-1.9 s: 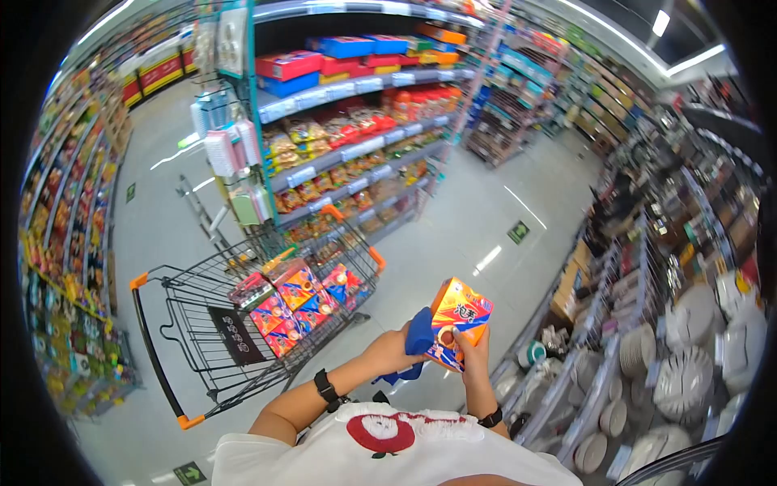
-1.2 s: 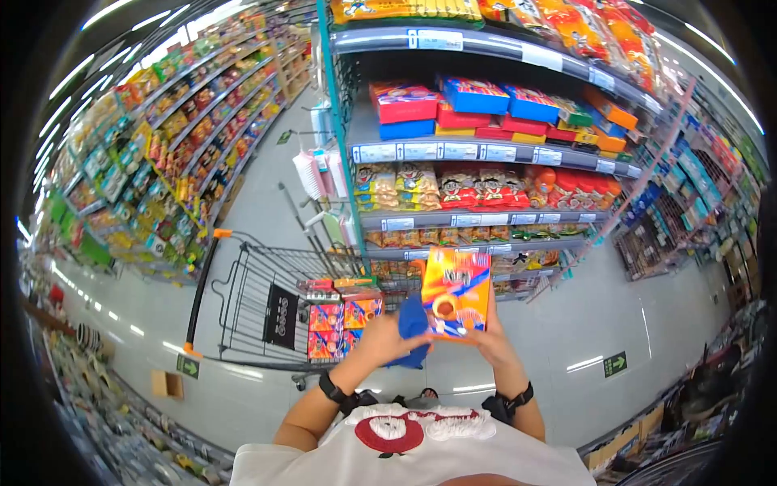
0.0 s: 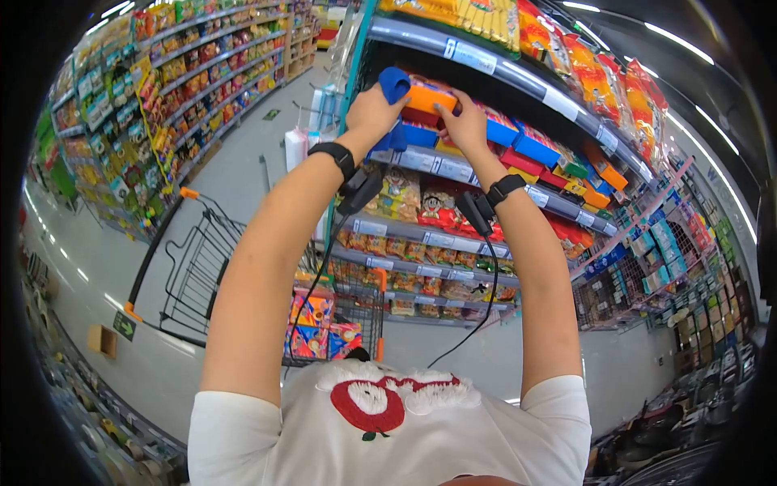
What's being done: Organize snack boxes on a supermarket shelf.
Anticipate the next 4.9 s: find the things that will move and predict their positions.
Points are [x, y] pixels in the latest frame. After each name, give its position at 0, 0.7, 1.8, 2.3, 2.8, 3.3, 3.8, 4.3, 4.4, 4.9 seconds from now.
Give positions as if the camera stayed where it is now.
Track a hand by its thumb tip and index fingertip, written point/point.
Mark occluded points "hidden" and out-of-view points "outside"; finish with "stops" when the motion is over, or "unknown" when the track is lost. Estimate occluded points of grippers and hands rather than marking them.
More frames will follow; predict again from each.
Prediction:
blue cleaning cloth: [392, 97] [307, 308] [329, 359] [336, 359] [337, 358] [335, 341] [318, 319] [280, 296] [282, 298] [291, 330]
blue and pink snack box: [345, 340] [345, 340] [349, 350] [355, 355] [358, 356] [357, 339] [338, 293] [311, 266] [306, 270] [322, 311]
left hand: [408, 100]/[386, 90] [312, 301]/[305, 301] [331, 358]/[324, 362] [340, 360]/[339, 365] [341, 359]/[341, 365] [339, 340]/[332, 344] [319, 322]/[317, 304] [284, 297]/[284, 276] [288, 300]/[290, 282] [291, 320]/[299, 313]
right hand: [436, 108]/[452, 93] [347, 312]/[345, 299] [344, 356]/[362, 350] [350, 356]/[363, 363] [361, 349]/[369, 365] [366, 335]/[357, 351] [351, 280]/[338, 289] [324, 285]/[328, 249] [316, 297]/[319, 251] [333, 325]/[336, 292]

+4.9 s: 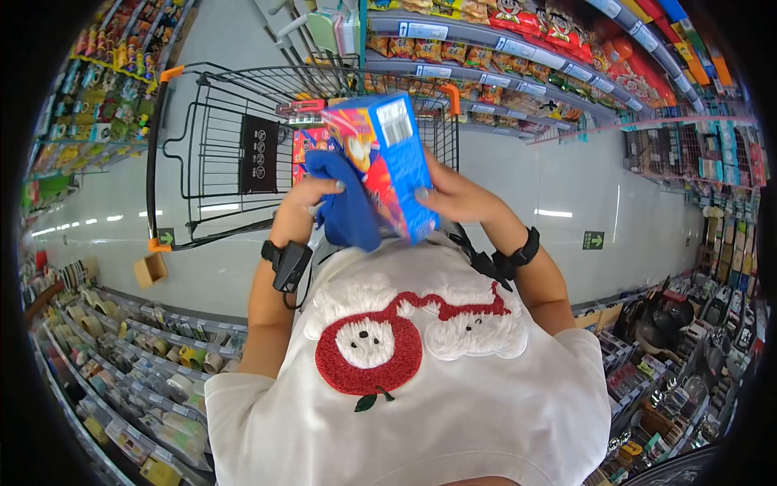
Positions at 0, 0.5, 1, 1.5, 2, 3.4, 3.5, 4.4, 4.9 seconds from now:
blue cleaning cloth: [342, 200] [341, 218] [307, 214] [304, 221] [316, 206] [428, 153] [410, 134] [491, 315] [497, 309]
blue and pink snack box: [382, 164] [356, 176] [291, 163] [299, 169] [324, 151] [473, 136] [461, 141] [502, 265] [552, 305]
left hand: [340, 188]/[348, 171] [341, 189]/[350, 179] [356, 178]/[328, 139] [310, 194]/[302, 170] [322, 188]/[318, 167] [430, 122]/[432, 126] [408, 106]/[410, 104] [508, 306]/[466, 285] [515, 304]/[478, 270]
right hand: [410, 195]/[401, 136] [439, 220]/[439, 215] [420, 201]/[429, 204] [447, 227]/[451, 226] [473, 219]/[469, 224] [495, 148]/[474, 99] [478, 158]/[466, 99] [498, 275]/[476, 206] [578, 344]/[576, 285]

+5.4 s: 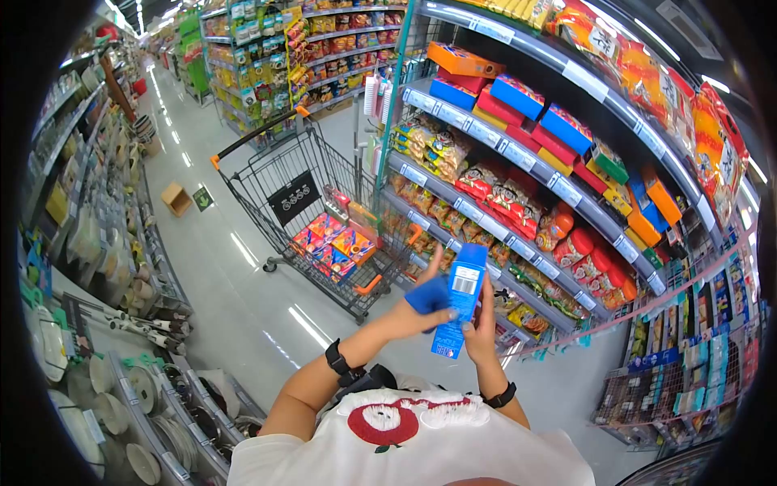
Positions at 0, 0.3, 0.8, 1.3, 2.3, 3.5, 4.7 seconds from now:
blue cleaning cloth: [427, 298] [384, 269] [432, 270] [519, 305] [580, 168] [555, 211] [260, 244]
blue and pink snack box: [460, 300] [441, 297] [487, 279] [557, 287] [628, 168] [617, 151] [617, 151]
left hand: [453, 314]/[439, 254] [421, 289]/[407, 232] [456, 286]/[455, 245] [518, 332]/[533, 269] [594, 193]/[602, 164] [567, 226]/[567, 199] [270, 232]/[271, 231]
right hand: [463, 324]/[487, 276] [451, 323]/[492, 265] [472, 300]/[527, 272] [555, 303]/[579, 283] [626, 191]/[651, 183] [577, 236]/[594, 216] [304, 255]/[304, 241]

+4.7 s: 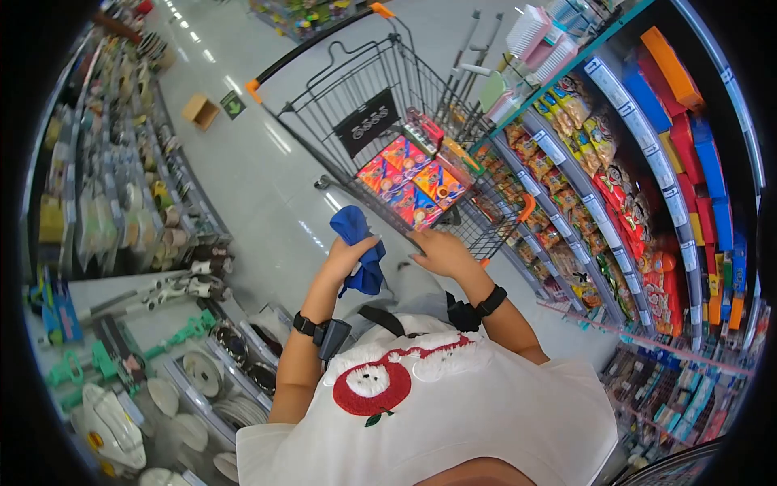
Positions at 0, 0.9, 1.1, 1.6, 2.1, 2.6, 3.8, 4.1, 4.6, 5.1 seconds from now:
blue cleaning cloth: [358, 249] [431, 150] [432, 145] [438, 136] [438, 138] [424, 157] [303, 208] [285, 305] [312, 386] [533, 383]
green NBA wafer roll box: [459, 158] [459, 158] [459, 158] [464, 158] [458, 167] [464, 171] [369, 228] [332, 284] [354, 362] [553, 341]
left hand: [374, 235]/[369, 223] [443, 138]/[443, 146] [446, 139]/[443, 145] [454, 132]/[452, 137] [448, 141]/[448, 139] [437, 144]/[437, 152] [325, 219]/[334, 169] [307, 308]/[270, 262] [288, 385]/[294, 350] [542, 388]/[554, 365]
right hand: [417, 257]/[415, 233] [486, 174]/[479, 180] [484, 173]/[478, 178] [481, 167]/[480, 175] [472, 176]/[470, 178] [478, 189]/[495, 181] [408, 282]/[393, 255] [353, 349]/[330, 303] [380, 414]/[358, 392] [557, 401]/[572, 382]

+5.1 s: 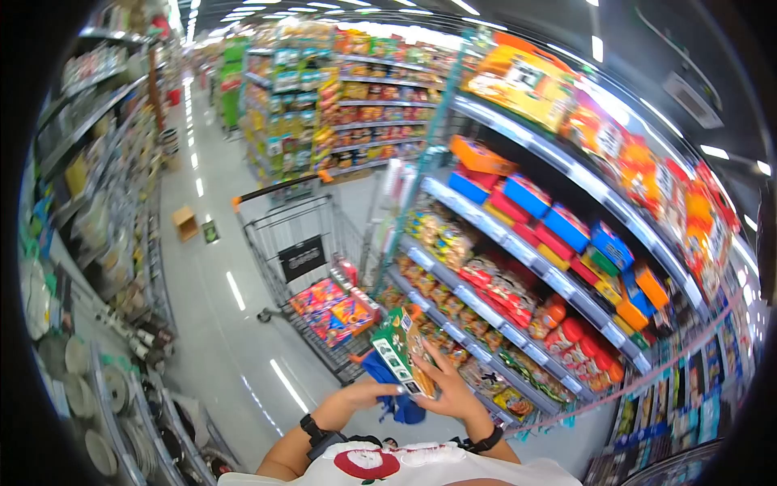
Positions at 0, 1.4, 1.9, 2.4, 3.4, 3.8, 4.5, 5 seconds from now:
blue cleaning cloth: [391, 386] [491, 367] [296, 350] [187, 385] [344, 386] [481, 369] [483, 396] [246, 357]
green NBA wafer roll box: [406, 352] [519, 360] [319, 360] [201, 381] [368, 376] [523, 376] [516, 387] [281, 349]
left hand: [399, 388]/[410, 372] [513, 390]/[512, 350] [314, 345]/[316, 328] [192, 368]/[198, 362] [343, 349]/[366, 348] [488, 355]/[497, 348] [497, 379]/[514, 383] [256, 380]/[259, 332]
right hand: [418, 398]/[414, 357] [501, 401]/[521, 364] [335, 402]/[331, 353] [218, 396]/[215, 342] [377, 392]/[396, 368] [502, 395]/[530, 377] [495, 408]/[526, 378] [302, 361]/[307, 332]

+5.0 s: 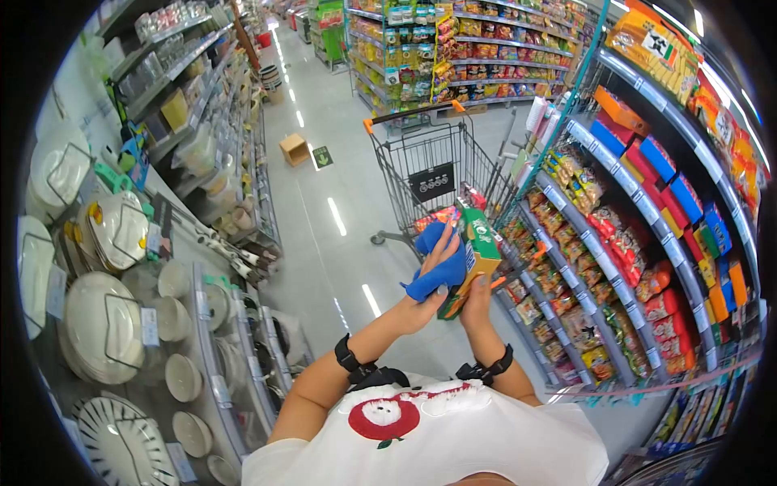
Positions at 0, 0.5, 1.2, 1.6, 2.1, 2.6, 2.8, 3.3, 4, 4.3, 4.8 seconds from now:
blue cleaning cloth: [437, 264] [531, 264] [651, 329] [680, 298] [690, 275] [694, 262] [694, 257] [695, 253] [699, 277] [697, 293] [594, 298]
green NBA wafer roll box: [474, 258] [543, 292] [661, 343] [695, 315] [705, 292] [709, 285] [711, 281] [713, 278] [714, 263] stops
left hand: [449, 287]/[452, 239] [520, 247]/[543, 236] [643, 360]/[666, 314] [678, 330]/[693, 288] [687, 299]/[703, 272] [691, 287]/[709, 266] [691, 285]/[708, 262] [696, 278]/[707, 257] [697, 291]/[709, 276] [694, 308]/[706, 285] [602, 299]/[593, 281]
right hand: [476, 274]/[475, 248] [553, 293]/[561, 273] [680, 349]/[677, 338] [703, 326]/[716, 318] [710, 302]/[724, 294] [716, 291]/[724, 287] [727, 292]/[721, 284] [718, 286]/[724, 282] [710, 285]/[722, 277] [703, 301]/[710, 287] [614, 298]/[613, 289]

